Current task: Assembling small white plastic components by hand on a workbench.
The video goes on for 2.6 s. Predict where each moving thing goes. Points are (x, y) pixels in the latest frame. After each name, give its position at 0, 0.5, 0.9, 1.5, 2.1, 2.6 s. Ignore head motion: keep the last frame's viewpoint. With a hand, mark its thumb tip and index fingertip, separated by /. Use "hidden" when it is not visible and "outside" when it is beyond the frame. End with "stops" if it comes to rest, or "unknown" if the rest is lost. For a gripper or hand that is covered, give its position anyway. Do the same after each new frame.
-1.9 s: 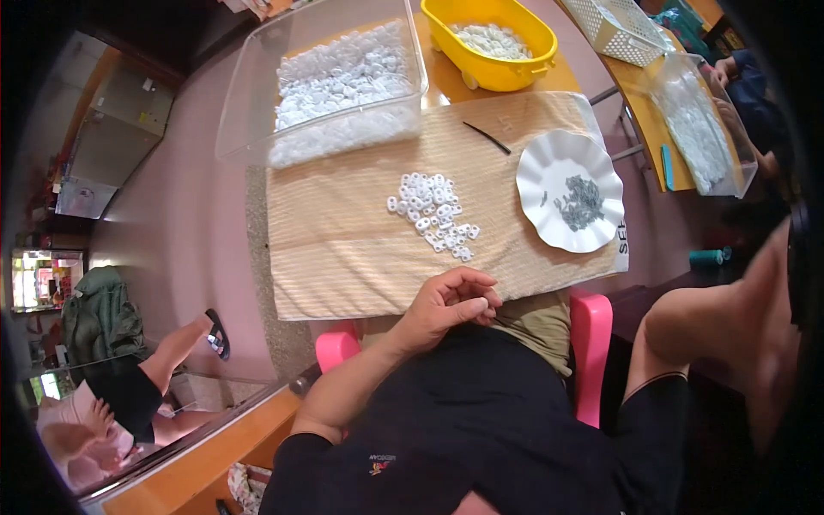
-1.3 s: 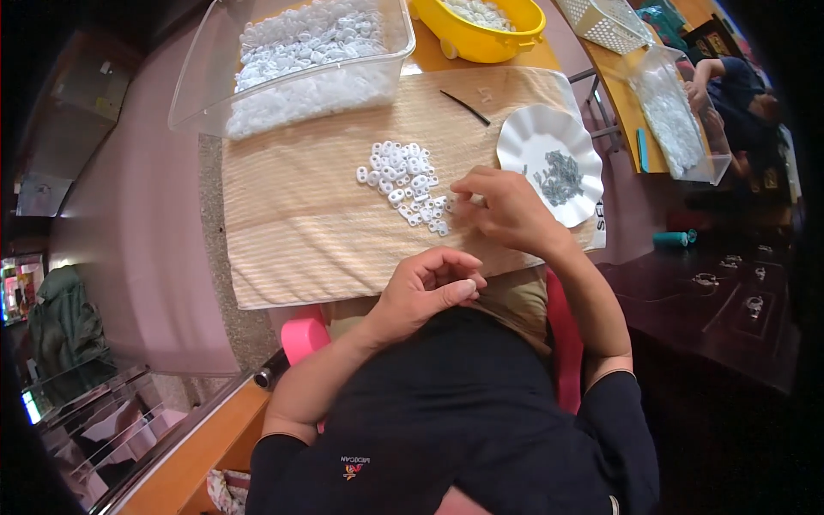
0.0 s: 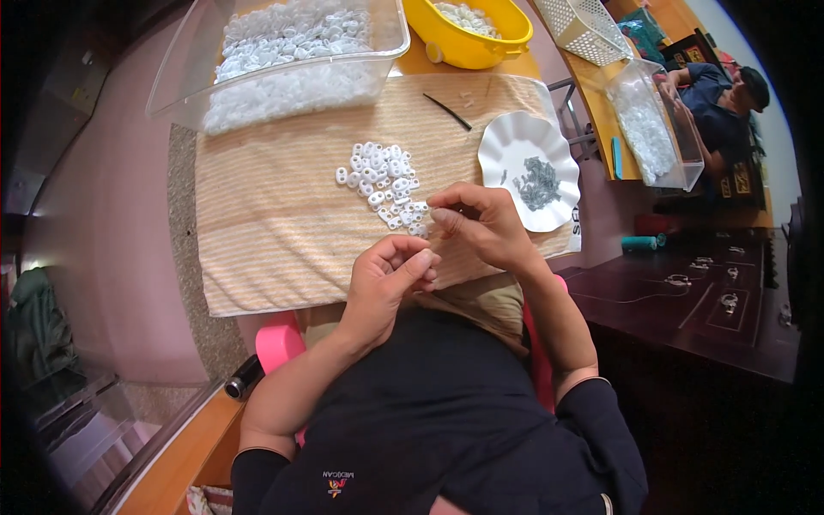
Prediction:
small white plastic insert: (429, 210) (417, 237) (420, 245) (436, 260) (439, 263) hidden
left hand: (426, 254)/(430, 249) (409, 244)/(421, 239) (416, 252)/(418, 240) (428, 267)/(429, 253) (431, 271)/(434, 257) unknown
right hand: (439, 215)/(434, 207) (430, 254)/(423, 237) (432, 257)/(424, 247) (521, 187)/(517, 174) (533, 175)/(527, 164) (532, 174)/(528, 164)

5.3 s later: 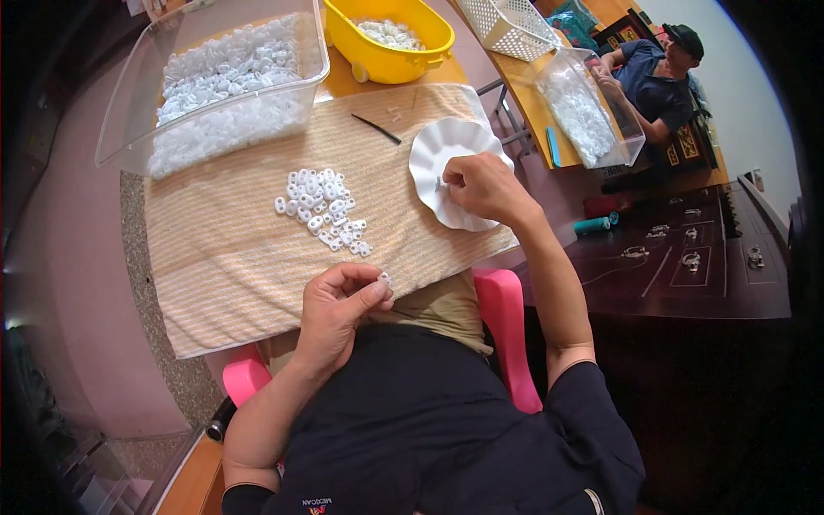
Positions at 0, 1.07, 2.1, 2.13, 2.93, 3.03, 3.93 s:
right hand: (461, 185)/(456, 182) (446, 178)/(445, 176) (459, 173)/(460, 171) (458, 173)/(460, 172) (388, 266)/(394, 264) stops

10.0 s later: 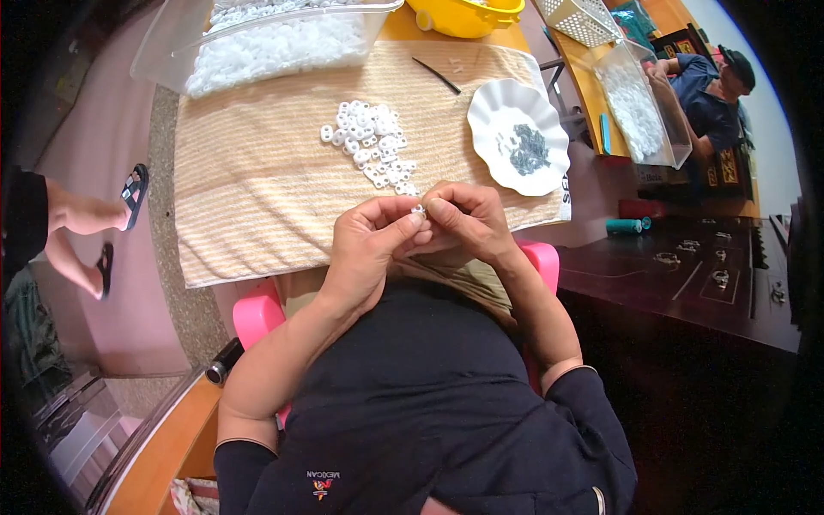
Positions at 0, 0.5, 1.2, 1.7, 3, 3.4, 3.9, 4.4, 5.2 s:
small white plastic insert: (418, 211) (417, 209) (414, 206) (403, 199) (396, 196) stops
white oval two-hole plastic shell: hidden hidden hidden (387, 145) (414, 153) (418, 154) (427, 157) (422, 168) (412, 181)
right hand: (433, 203)/(427, 214) (436, 202)/(426, 206) (437, 184)/(430, 186) (403, 149)/(401, 137) (412, 167)/(410, 145) (424, 149)/(420, 153) (430, 167)/(422, 147) (429, 177)/(420, 159) (420, 186)/(407, 171)

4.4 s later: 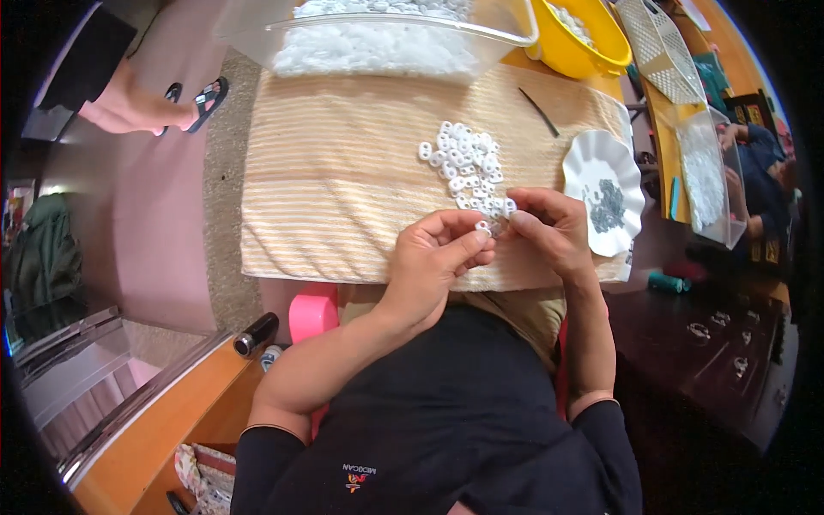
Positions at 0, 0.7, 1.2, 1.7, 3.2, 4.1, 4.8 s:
white oval two-hole plastic shell: (509, 206) (498, 218) (496, 221) (497, 223) (493, 232) (497, 238) (498, 249)
left hand: (481, 231)/(480, 219) (476, 234)/(477, 220) (478, 235)/(480, 223) (479, 237)/(481, 225) (485, 239)/(484, 227) (491, 243)/(486, 236) (497, 256)/(488, 255)
right hand: (514, 217)/(508, 195) (506, 226)/(495, 206) (506, 227)/(492, 210) (507, 229)/(492, 212) (501, 237)/(488, 221) (506, 246)/(491, 227) (503, 264)/(491, 246)

